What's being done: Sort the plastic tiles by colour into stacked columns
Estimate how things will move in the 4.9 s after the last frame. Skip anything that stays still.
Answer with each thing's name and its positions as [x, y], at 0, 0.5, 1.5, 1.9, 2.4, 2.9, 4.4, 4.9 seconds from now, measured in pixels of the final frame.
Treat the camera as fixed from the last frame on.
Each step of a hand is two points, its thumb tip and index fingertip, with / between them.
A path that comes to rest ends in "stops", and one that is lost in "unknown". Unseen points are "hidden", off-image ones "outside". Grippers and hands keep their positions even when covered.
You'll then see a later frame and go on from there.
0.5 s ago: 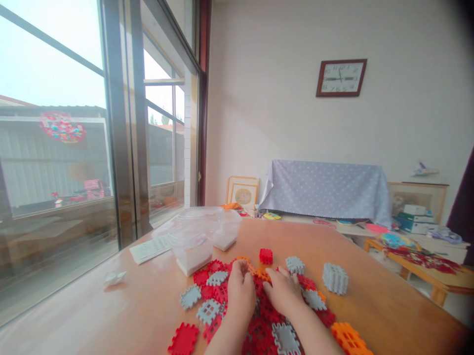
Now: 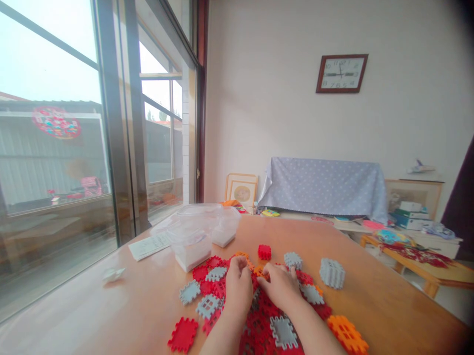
orange plastic tile: [258, 271] [258, 259] [325, 293] [351, 318] [347, 325] stops
orange plastic tile: [242, 258] [242, 258] [242, 258] [242, 258] [242, 258] [242, 258] [232, 258] [238, 254]
left hand: [247, 269]/[247, 261] [252, 260]/[248, 258] [270, 267]/[265, 265] [270, 269]/[266, 267] [265, 266]/[260, 265] [242, 260]/[239, 256] [220, 260]/[226, 259] unknown
right hand: [262, 278]/[265, 278] [259, 267]/[262, 259] [332, 314]/[333, 298] [366, 344]/[365, 322] [362, 349]/[363, 326] [288, 329]/[286, 303] [228, 264]/[236, 251] [243, 257]/[238, 256]

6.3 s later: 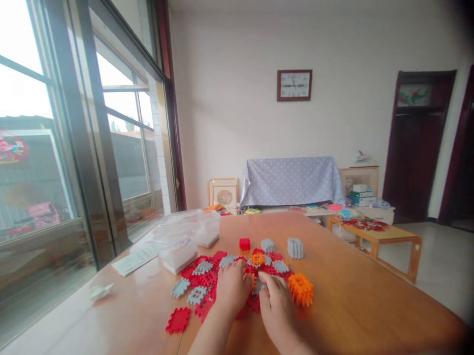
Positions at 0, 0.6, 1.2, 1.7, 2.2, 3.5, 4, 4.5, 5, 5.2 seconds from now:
orange plastic tile: [251, 280] [254, 278] [252, 278] [250, 289] [262, 290] [303, 279] stops
left hand: [246, 275]/[249, 272] [251, 284]/[247, 283] [242, 275]/[246, 280] [239, 285]/[240, 279] [251, 295]/[251, 283] [282, 277]/[293, 274] [291, 276]/[304, 274] [294, 274]/[311, 270] [290, 272]/[306, 271] [292, 274]/[312, 274]
right hand: [267, 289]/[258, 276] [266, 287]/[259, 278] [267, 288]/[260, 278] [257, 298]/[252, 278] [267, 306]/[270, 278] [310, 287]/[311, 276] [317, 285]/[309, 274] stops

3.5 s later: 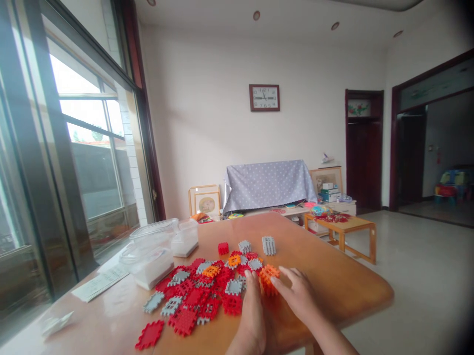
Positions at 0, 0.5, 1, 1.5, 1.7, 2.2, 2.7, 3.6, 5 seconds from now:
left hand: [248, 273]/[262, 269] [257, 270]/[271, 268] [258, 267]/[275, 263] [256, 267]/[273, 264] [258, 268]/[277, 266] [257, 266]/[281, 266] [257, 271]/[255, 263] [208, 279]/[203, 266] [248, 276]/[248, 259]
right hand: [276, 279]/[278, 269] [281, 275]/[277, 268] [283, 272]/[276, 267] [284, 273]/[277, 268] [282, 274]/[275, 268] [283, 274]/[276, 269] [284, 281]/[282, 270] [234, 299]/[231, 299] [299, 259]/[293, 256]

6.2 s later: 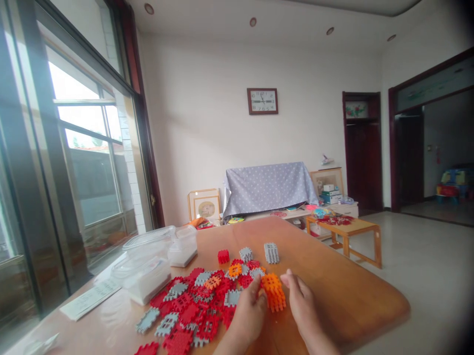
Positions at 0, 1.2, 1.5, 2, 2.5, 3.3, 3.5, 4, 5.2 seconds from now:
orange plastic tile: [213, 282] [214, 282] [220, 277] [256, 277] [261, 299] [249, 302] [251, 312] [265, 299] [272, 278]
left hand: [267, 296]/[264, 276] [210, 292]/[208, 278] [218, 286]/[218, 267] [253, 290]/[251, 270] [253, 317]/[255, 285] [242, 309]/[240, 306] [242, 309]/[242, 308] [266, 317]/[257, 294] [274, 285]/[264, 271]
right hand: [290, 273]/[282, 278] [291, 275]/[284, 279] [291, 274]/[284, 278] [295, 273]/[288, 275] [276, 291]/[272, 297] unknown

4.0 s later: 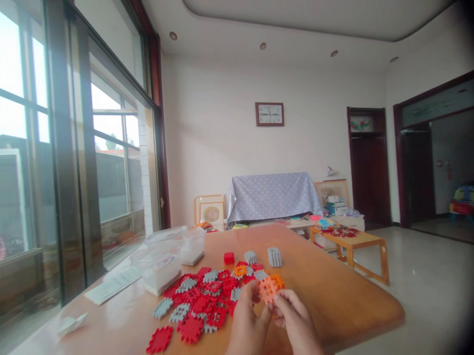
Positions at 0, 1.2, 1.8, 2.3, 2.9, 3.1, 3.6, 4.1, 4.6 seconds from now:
orange plastic tile: [269, 291] [276, 276] [276, 276] [276, 276] [276, 276] [276, 276] [276, 276] hidden hidden
orange plastic tile: [240, 271] [240, 271] [243, 268] [241, 270] [241, 266] [245, 264] [264, 265] [275, 270] [276, 269]
left hand: [270, 305]/[262, 286] [277, 282]/[268, 270] [242, 274]/[244, 266] [242, 275]/[240, 266] [238, 271]/[240, 262] [242, 263]/[242, 260] [262, 262]/[261, 259] [271, 264]/[269, 261] [277, 277]/[273, 260]
right hand: [276, 293]/[274, 297] [299, 271]/[291, 274] [297, 272]/[287, 277] [297, 272]/[287, 278] [298, 273]/[288, 278] [297, 273]/[288, 278] [293, 275]/[288, 279] [290, 279]/[285, 269] [290, 280]/[286, 267]

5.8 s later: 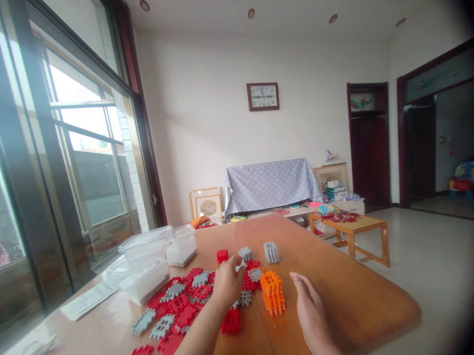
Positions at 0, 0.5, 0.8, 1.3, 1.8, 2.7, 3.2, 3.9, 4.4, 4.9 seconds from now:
orange plastic tile: hidden [256, 273] [256, 273] [257, 276] [252, 264] [237, 286] [249, 331] [252, 344] [264, 317] [279, 275]
left hand: [243, 268]/[244, 262] [247, 289]/[247, 289] [247, 280]/[248, 279] [253, 279]/[254, 276] [247, 270]/[249, 268] [232, 293]/[233, 295] [239, 323]/[243, 327] [242, 333]/[245, 340] [241, 324]/[248, 333] [244, 306]/[252, 312]
right hand: [298, 279]/[291, 275] [296, 278]/[291, 276] [296, 278]/[291, 276] [296, 278]/[290, 276] [295, 277]/[290, 277] [295, 279]/[294, 275] [261, 316]/[259, 323] outside/[261, 319] [273, 333]/[271, 308] [285, 278]/[284, 265]

